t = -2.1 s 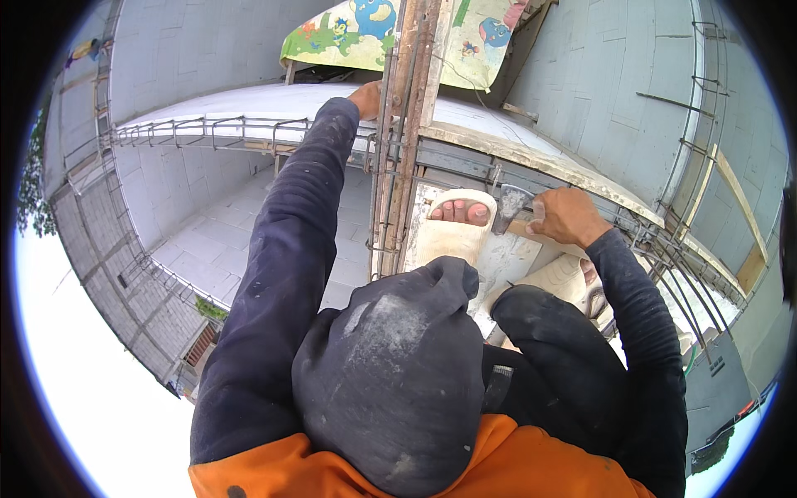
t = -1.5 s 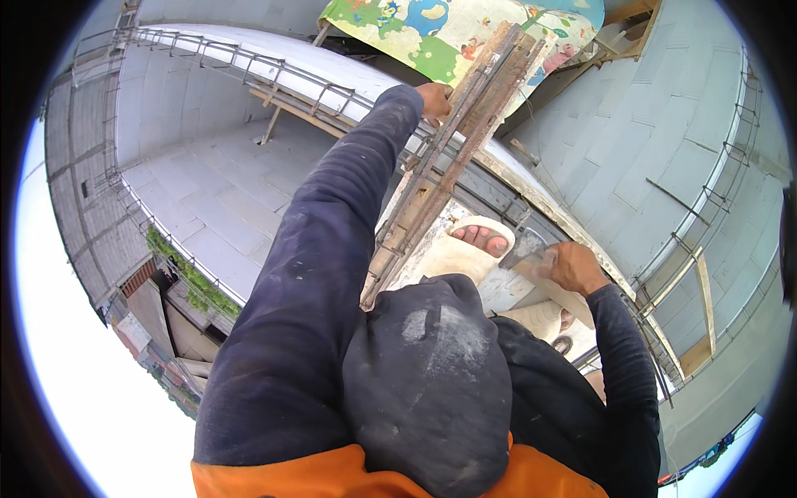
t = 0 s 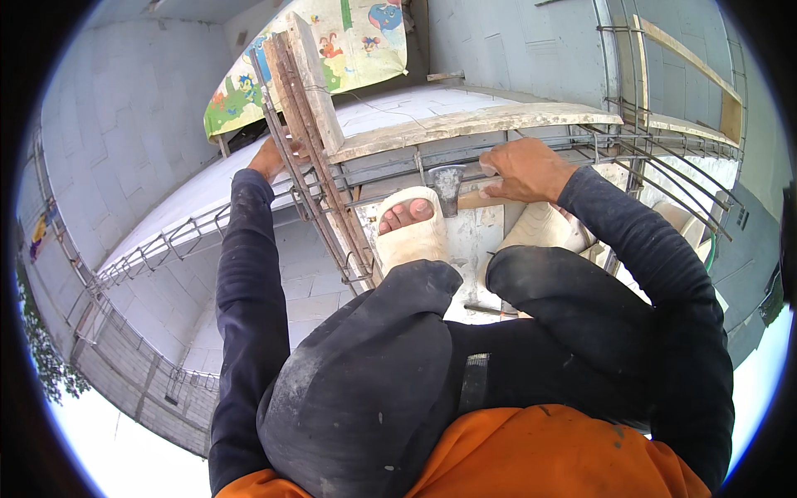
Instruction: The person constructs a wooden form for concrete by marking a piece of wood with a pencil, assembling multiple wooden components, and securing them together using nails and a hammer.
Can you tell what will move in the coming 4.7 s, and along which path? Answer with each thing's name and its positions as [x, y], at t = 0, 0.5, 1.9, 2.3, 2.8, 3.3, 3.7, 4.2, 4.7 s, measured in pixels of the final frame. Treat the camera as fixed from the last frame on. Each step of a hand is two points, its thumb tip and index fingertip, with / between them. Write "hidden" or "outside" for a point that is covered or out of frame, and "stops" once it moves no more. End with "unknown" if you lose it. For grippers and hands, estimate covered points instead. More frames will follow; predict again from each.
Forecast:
wooden-handled hammer: [486, 195] [567, 182] stops
short wooden formwork piece: [311, 97] [311, 97] [311, 97] [311, 97] [314, 87] stops
green carpenter pencil: hidden hidden hidden [686, 243] [703, 282] [505, 127] [373, 127] [370, 125] [364, 129]
left hand: [302, 145]/[304, 130] [270, 139]/[276, 135] [201, 104]/[191, 93] [275, 17]/outside [307, 16]/[295, 13] [302, 33]/[290, 10] [308, 32]/[294, 9] [305, 33]/[287, 9] [305, 32]/[287, 14]
right hand: [493, 193]/[496, 168] [655, 210]/[647, 215] [657, 243]/[651, 244] [686, 242]/[683, 244] [709, 271]/[707, 272] [504, 139]/[498, 131] [390, 127]/[385, 115] [381, 127]/[384, 128] [375, 129]/[378, 131]

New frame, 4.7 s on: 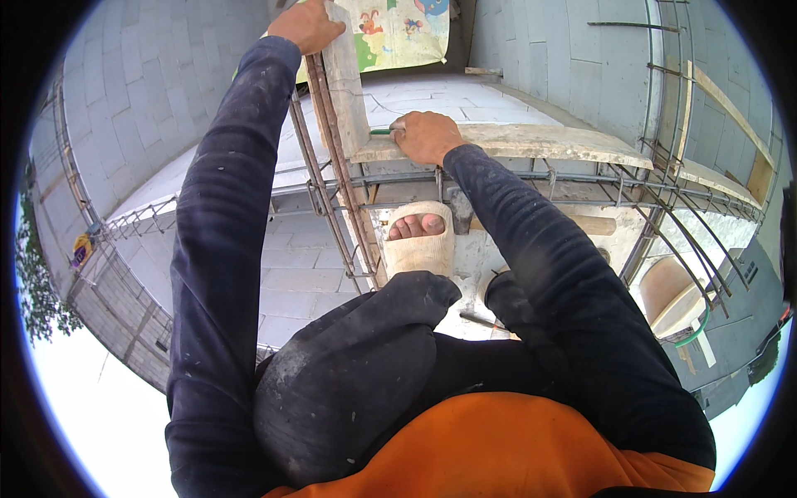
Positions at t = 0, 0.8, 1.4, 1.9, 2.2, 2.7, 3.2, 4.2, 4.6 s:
short wooden formwork piece: [345, 85] [345, 85] [347, 86] [346, 87] [344, 87] [344, 88] [344, 87] [345, 78] [341, 60]
green carpenter pencil: [387, 131] [387, 130] [388, 130] [387, 131] [387, 132] [386, 133] [386, 135] [398, 115] [378, 79]
left hand: [336, 24]/[319, 0] [337, 24]/outside [337, 24]/outside [337, 24]/[315, 1] [337, 24]/[315, 2] [338, 22]/[318, 2] [338, 24]/[316, 2] [337, 17]/outside outside
right hand: [398, 134]/[401, 134] [397, 133]/[400, 135] [398, 133]/[399, 133] [398, 135]/[396, 135] [399, 136]/[396, 136] [398, 137]/[397, 137] [398, 140]/[395, 138] [407, 121]/[417, 117] [369, 93]/[380, 78]

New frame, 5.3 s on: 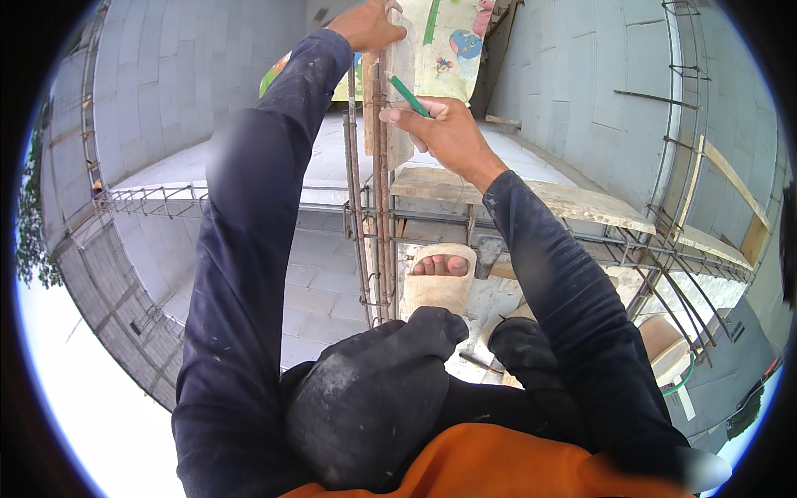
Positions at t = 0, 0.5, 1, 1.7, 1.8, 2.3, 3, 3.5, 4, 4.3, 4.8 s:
short wooden formwork piece: [396, 82] [387, 76] [385, 77] [391, 85] [391, 83] [390, 88] [394, 98] [381, 23] [314, 25] [506, 73] [540, 215]
green carpenter pencil: [408, 96] [403, 85] [390, 99] [402, 70] [417, 106] [394, 61] [362, 63] [348, 52] [483, 75] [598, 125] [636, 288]
thin tie wire: hidden [475, 174] [484, 178] [481, 159] [476, 158] [450, 149] [450, 149] [446, 140] [488, 169] [513, 190] [555, 226]
left hand: [398, 31]/[390, 17] [405, 22]/[398, 10] [403, 29]/[396, 17] [402, 25]/[399, 11] [400, 24]/[395, 10] [401, 23]/[398, 6] [405, 21]/[399, 2] outside unknown
right hand: [390, 118]/[395, 130] [392, 98]/[404, 103] [406, 105]/[416, 108] [409, 91]/[423, 91] [416, 118]/[427, 117] [384, 93]/[388, 98] [378, 73]/[376, 63] [368, 58]/[367, 44] outside [586, 153]/[586, 129] [627, 289]/[606, 284]

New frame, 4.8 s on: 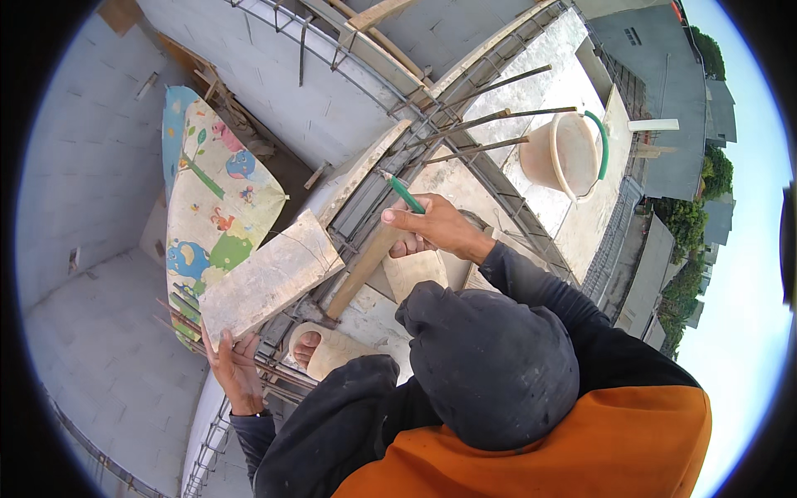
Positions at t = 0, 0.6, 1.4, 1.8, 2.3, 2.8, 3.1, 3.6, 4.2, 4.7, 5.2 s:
short wooden formwork piece: [270, 279] [282, 306] [312, 323] [305, 329] [311, 337] [296, 317] [303, 281] [341, 79] [288, 275] [216, 319] [232, 407]
green carpenter pencil: [405, 194] [347, 208] [365, 250] [365, 256] [367, 264] [352, 225] [358, 153] outside [351, 155] [226, 209] [397, 191]
thin tie wire: [311, 251] [310, 271] [344, 322] [353, 322] [331, 338] [229, 357] [152, 437] [329, 290] hidden hidden hidden
left hand: [224, 336]/[208, 317] [264, 375]/[238, 359] [343, 346]/[319, 303] [344, 365]/[332, 363] [315, 381]/[309, 378] [280, 407]/[275, 399] [205, 412]/[198, 404] [284, 315]/[296, 298] [293, 411]/[270, 358] [243, 341]/[163, 283] [234, 418]/[193, 380]
right hand: [384, 215]/[389, 225] [337, 214]/[328, 237] [364, 284]/[365, 279] [366, 289]/[368, 280] [370, 296]/[372, 283] [352, 260]/[352, 259] [352, 193]/[341, 188] [482, 13]/outside [342, 194]/[334, 186] [236, 252]/[253, 237] [394, 206]/[395, 180]

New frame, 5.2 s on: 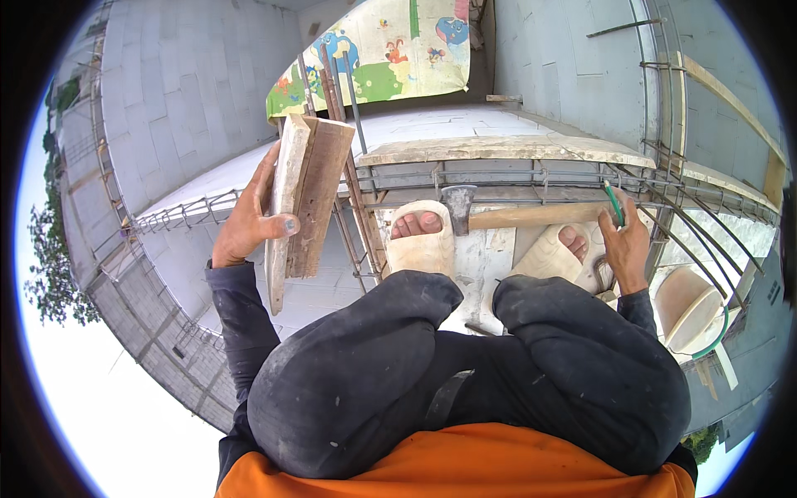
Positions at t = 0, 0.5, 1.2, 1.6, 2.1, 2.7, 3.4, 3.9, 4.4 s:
short wooden formwork piece: [299, 205] [298, 218] [352, 236] [355, 246] stops
green carpenter pencil: [615, 204] [659, 301] [662, 190] [321, 226] [392, 170] [379, 169] [381, 168] [397, 172] [382, 163]
left hand: [297, 223]/[280, 142] [304, 244]/[280, 174] [381, 270]/[331, 189] [397, 256]/[334, 193] [398, 256]/[340, 190] stops
right hand: [605, 211]/[620, 194] [660, 283]/[665, 278] [681, 207]/[660, 194] [371, 372]/[313, 155] [373, 198]/[372, 181] [357, 182]/[367, 173] [361, 186]/[363, 177] [378, 193]/[384, 186] [360, 183]/[365, 174]

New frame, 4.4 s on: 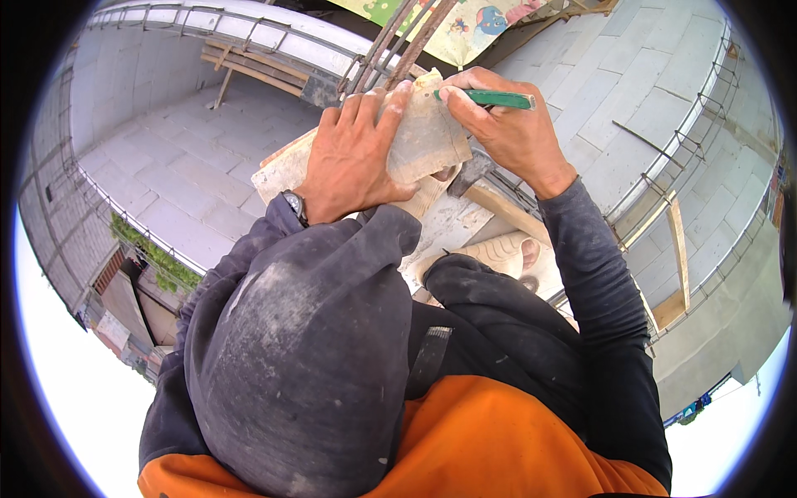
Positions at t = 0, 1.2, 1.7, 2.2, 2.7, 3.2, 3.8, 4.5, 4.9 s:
green carpenter pencil: [487, 98] [503, 142] [491, 122] [493, 119] [499, 130] [507, 154] [488, 91] [483, 84] [495, 109]
right hand: [451, 97]/[453, 91] [471, 142]/[474, 143] [457, 123]/[461, 118] [459, 117]/[464, 114] [464, 133]/[470, 132] [473, 157]/[483, 156] [452, 89]/[450, 84] [448, 87]/[451, 83] [459, 111]/[468, 113]

